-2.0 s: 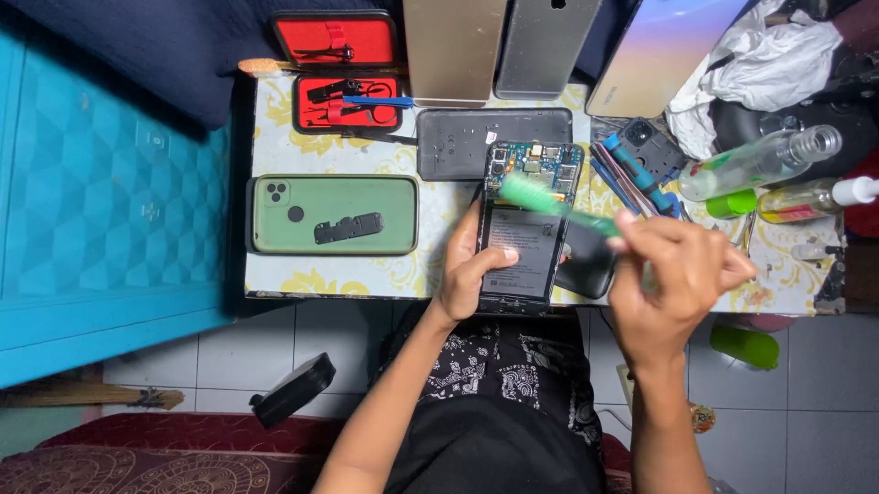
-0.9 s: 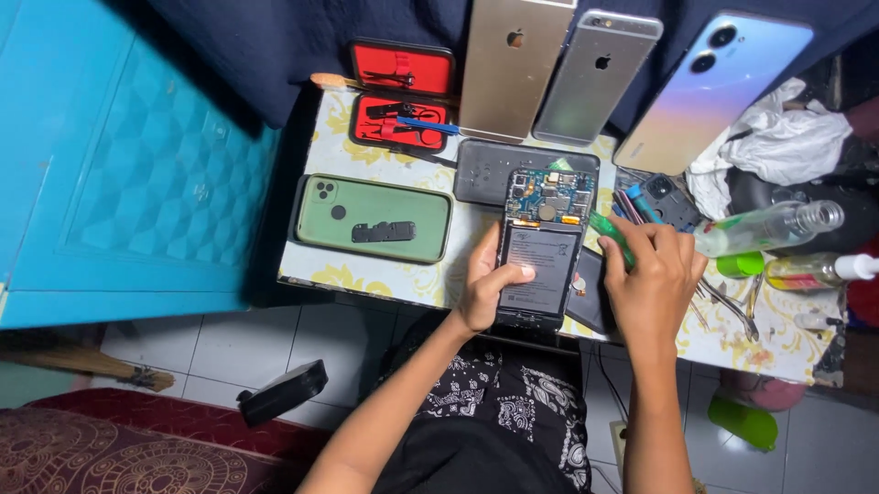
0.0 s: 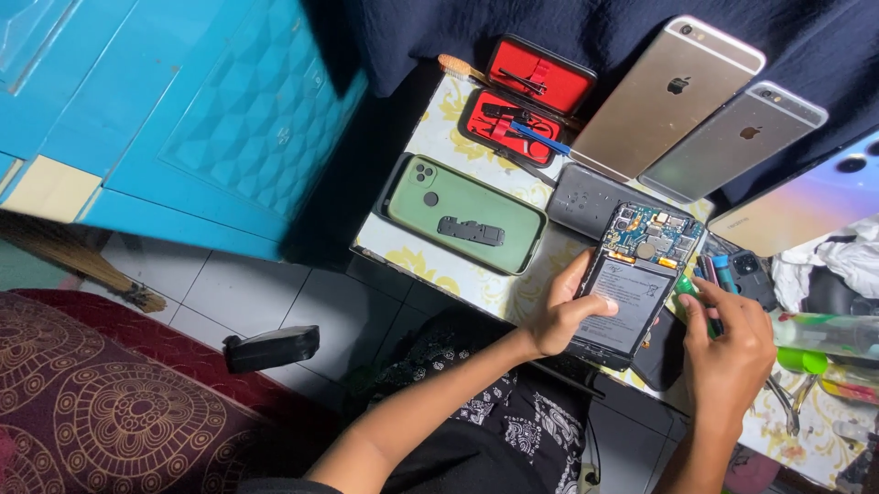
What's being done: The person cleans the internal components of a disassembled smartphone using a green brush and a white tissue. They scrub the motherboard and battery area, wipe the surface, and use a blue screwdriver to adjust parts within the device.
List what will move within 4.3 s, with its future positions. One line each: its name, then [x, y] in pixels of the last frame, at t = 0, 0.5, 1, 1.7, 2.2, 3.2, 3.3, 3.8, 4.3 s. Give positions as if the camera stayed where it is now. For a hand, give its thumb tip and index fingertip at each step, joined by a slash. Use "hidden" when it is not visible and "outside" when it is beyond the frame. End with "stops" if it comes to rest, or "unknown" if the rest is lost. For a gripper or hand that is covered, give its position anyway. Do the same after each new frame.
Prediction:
disassembled smartphone: [632, 281] [604, 270] [512, 297] [506, 293] [553, 302] [627, 283] stops
green toothbrush: [703, 307] [676, 276] [648, 217] stops
thin black metal tool: [536, 173] [536, 173] [536, 173] [543, 158] [669, 215] [717, 262] [712, 262] [679, 259] [679, 261]
left hand: [612, 302]/[625, 276] [589, 295]/[595, 262] [504, 321]/[515, 283] [501, 317]/[508, 277] [547, 317]/[548, 280] [618, 301]/[626, 265] stops
right hand: [688, 295]/[697, 283] [681, 268]/[671, 255] [552, 174]/[540, 168] [545, 146]/[542, 144] [673, 216]/[691, 192] [732, 261]/[734, 261] [734, 268]/[735, 262] [702, 268]/[718, 281] [698, 275]/[715, 287]

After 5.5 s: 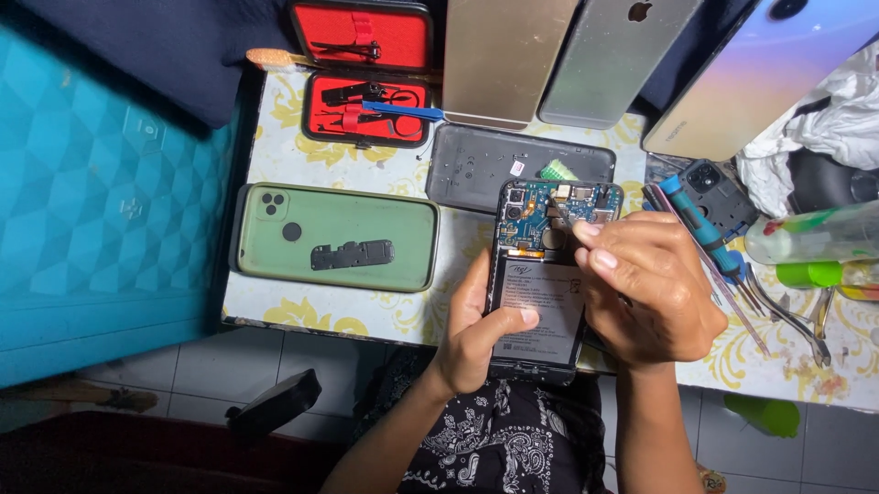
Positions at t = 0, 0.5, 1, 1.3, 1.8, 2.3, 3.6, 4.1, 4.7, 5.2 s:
thin black metal tool: [574, 225] [574, 221] [584, 225] [583, 224] [575, 223] [572, 219] [558, 220] [575, 221] [567, 237] [549, 230]
right hand: [573, 242]/[586, 258] [587, 254]/[608, 260] [610, 257]/[628, 259] [600, 254]/[619, 263] [591, 246]/[609, 261] [590, 246]/[609, 258] [567, 249]/[572, 264] [588, 247]/[604, 258] [587, 259]/[607, 268] [566, 257]/[580, 269]

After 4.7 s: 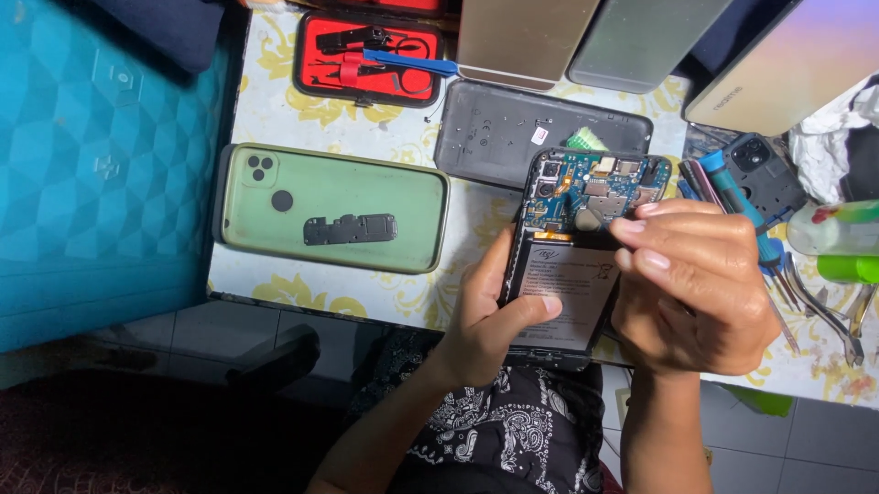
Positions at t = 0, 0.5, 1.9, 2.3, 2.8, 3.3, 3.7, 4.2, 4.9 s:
disassembled smartphone: [580, 255] [578, 252] [580, 252] [578, 254] [580, 255] [556, 256] [554, 260] [556, 279] [551, 277]
thin black metal tool: [607, 225] [591, 217] [595, 213] [594, 215] [596, 219] [708, 183] [631, 193] [669, 158] [669, 158]
white tissue: [858, 107] [858, 107] [858, 107] [858, 107] [858, 107] [858, 107] [858, 107] [858, 107] outside
left hand: [554, 298]/[562, 245] [552, 296]/[565, 238] [555, 295]/[566, 237] [553, 297]/[564, 241] [552, 298]/[566, 242] [542, 294]/[550, 233] [545, 296]/[548, 241] [551, 310]/[559, 236] [555, 311]/[541, 204]
right hand: [626, 251]/[650, 264] [602, 248]/[618, 264] [621, 248]/[633, 256] [621, 255]/[632, 256] [631, 265]/[627, 264] [770, 212]/[728, 193] [683, 240]/[649, 201] outside outside

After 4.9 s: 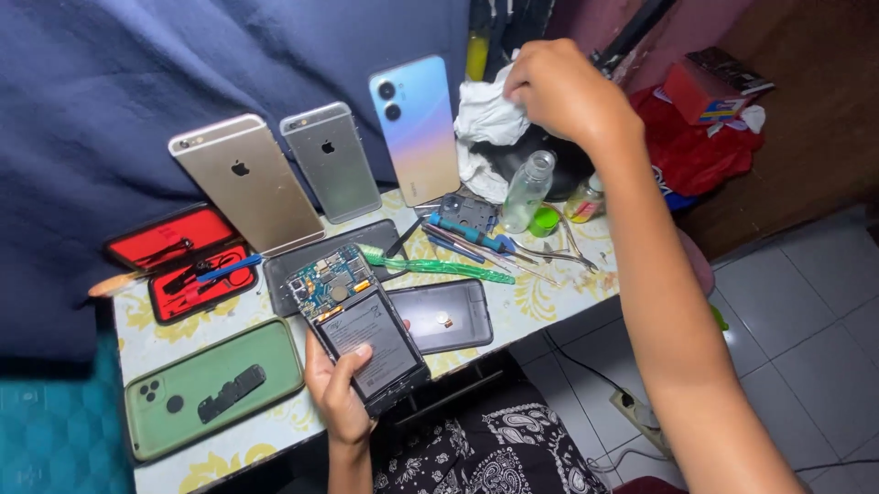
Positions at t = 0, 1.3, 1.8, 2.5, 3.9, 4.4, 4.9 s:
disassembled smartphone: [357, 329] [361, 299] [359, 300] [357, 300] [356, 314] [356, 318] [351, 321]
white tissue: [492, 110] [352, 294] [353, 288] [360, 288] [465, 236] [486, 136] [495, 160]
left hand: [363, 346]/[331, 294] [362, 345]/[357, 310] [357, 342]/[352, 314] [359, 346]/[352, 319] [355, 338]/[348, 303] [359, 340]/[348, 305] [357, 339]/[341, 304]
right hand: [533, 91]/[542, 104] [356, 303]/[323, 293] [341, 300]/[317, 289] [344, 298]/[319, 291] [453, 231]/[441, 232] [499, 116]/[489, 86] [431, 273]/[421, 253]

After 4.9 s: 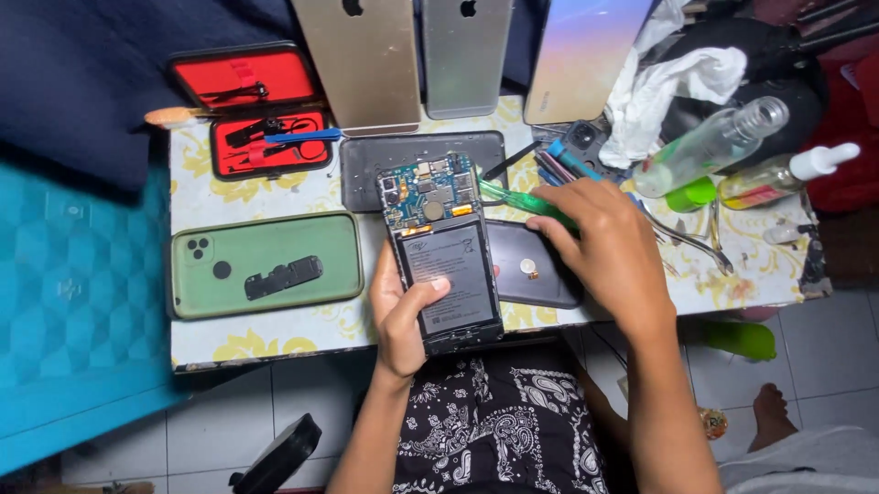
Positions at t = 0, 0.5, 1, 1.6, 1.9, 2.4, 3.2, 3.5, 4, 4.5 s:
disassembled smartphone: [439, 252] [443, 252] [447, 247] [456, 249] [453, 250] [452, 251] [458, 249] [459, 246] [456, 243] [453, 241]
green toothbrush: [536, 206] [520, 188] [494, 229] [533, 172] [560, 182] [500, 210] [511, 184] [522, 174] [530, 167] [542, 173]
left hand: [442, 277]/[431, 228] [442, 282]/[438, 227] [440, 281]/[437, 244] [446, 287]/[445, 242] [444, 288]/[442, 246] [443, 289]/[441, 253] [445, 288]/[447, 247] [443, 286]/[446, 241] stops
right hand: [538, 222]/[536, 194] [576, 198]/[561, 183] [556, 235]/[542, 215] [582, 194]/[580, 170] [604, 205]/[607, 185] [553, 225]/[551, 201] [559, 211]/[562, 182] [568, 193]/[569, 168] [574, 188]/[575, 164] [580, 193]/[567, 160]

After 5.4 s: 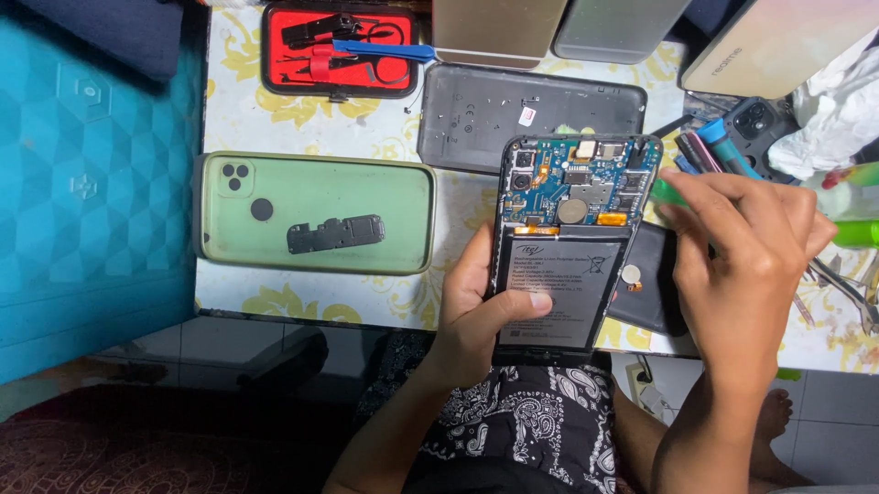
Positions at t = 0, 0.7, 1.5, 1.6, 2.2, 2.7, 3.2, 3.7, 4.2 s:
disassembled smartphone: [564, 247] [489, 234] [476, 276] [478, 277] [577, 250] [578, 234] [583, 235] stops
green toothbrush: [676, 196] [697, 186] [668, 206] stops
blue screwdriver: [727, 152] [727, 152] [727, 152] [729, 160] [768, 165] [744, 316] [766, 336] [766, 336] [780, 286]
left hand: [542, 296]/[547, 238] [483, 285]/[485, 205] [479, 314]/[470, 235] [482, 315]/[474, 236] [567, 287]/[572, 234] [562, 280]/[564, 239] [564, 283]/[568, 238] [565, 284]/[568, 240] [567, 285]/[570, 248]
right hand: [674, 195]/[664, 175] [739, 214]/[725, 186] [791, 242]/[766, 195] [817, 242]/[790, 198] [802, 209]/[821, 168] [724, 322]/[794, 311] [727, 333]/[803, 333] [720, 331]/[797, 327] [730, 277]/outside

